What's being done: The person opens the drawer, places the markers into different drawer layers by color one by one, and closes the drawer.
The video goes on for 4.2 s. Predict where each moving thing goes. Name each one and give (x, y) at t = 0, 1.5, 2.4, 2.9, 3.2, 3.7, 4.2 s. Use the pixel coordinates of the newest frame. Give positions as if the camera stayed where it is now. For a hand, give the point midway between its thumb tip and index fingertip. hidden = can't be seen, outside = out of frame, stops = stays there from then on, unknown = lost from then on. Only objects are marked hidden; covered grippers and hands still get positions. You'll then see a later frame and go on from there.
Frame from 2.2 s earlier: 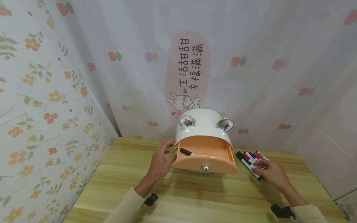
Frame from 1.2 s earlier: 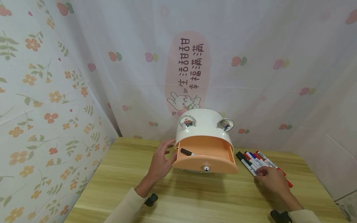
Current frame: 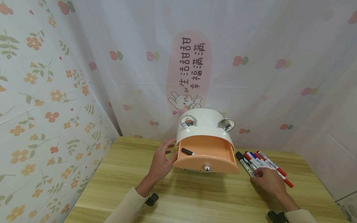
white marker with black cap: (248, 167) (253, 166) (260, 160) (266, 158) (259, 155) (240, 149) (224, 145)
right hand: (255, 179) (263, 173) (275, 166) (281, 162) (276, 159) (255, 152) (236, 145)

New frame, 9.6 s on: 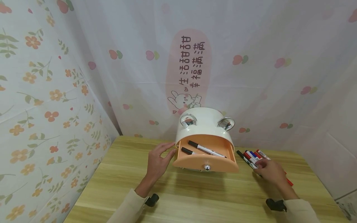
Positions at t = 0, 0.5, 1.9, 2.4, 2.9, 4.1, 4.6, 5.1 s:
white marker with black cap and black label: (249, 163) (250, 164) (247, 164) (248, 163) (248, 162) (255, 154) (258, 152) (251, 152)
right hand: (257, 169) (256, 172) (253, 172) (253, 168) (254, 168) (262, 160) (265, 157) (261, 159)

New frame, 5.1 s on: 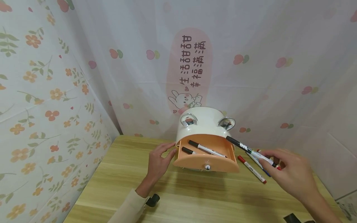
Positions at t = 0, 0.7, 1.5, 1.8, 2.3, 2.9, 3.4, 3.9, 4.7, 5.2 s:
white marker with black cap and black label: (252, 152) (226, 145) (218, 142) (217, 143) (215, 145) (212, 149) stops
right hand: (261, 159) (236, 149) (228, 146) (226, 149) (224, 154) (227, 153) (227, 148) unknown

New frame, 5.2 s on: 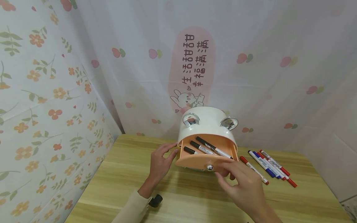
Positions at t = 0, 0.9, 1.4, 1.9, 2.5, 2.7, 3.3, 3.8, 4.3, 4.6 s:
orange drawer with silver knob: (208, 158) (208, 158) (208, 157) (208, 153) (207, 147) (207, 145) stops
right hand: (220, 172) (213, 171) (212, 168) (212, 163) (211, 156) (211, 153) (211, 148) (213, 149) (213, 158) (209, 161)

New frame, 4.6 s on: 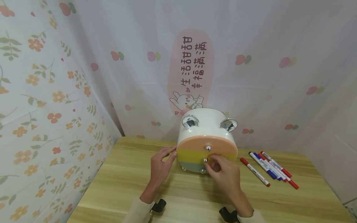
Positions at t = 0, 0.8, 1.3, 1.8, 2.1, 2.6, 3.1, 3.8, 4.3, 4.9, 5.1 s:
yellow drawer with silver knob: (206, 158) (206, 158) (206, 158) (206, 159) (206, 160) (207, 161) (207, 164) (207, 165) (207, 170) stops
right hand: (209, 163) (208, 162) (206, 163) (208, 165) (207, 166) (209, 171) (209, 176) (209, 177) (208, 185) (241, 162) (241, 161)

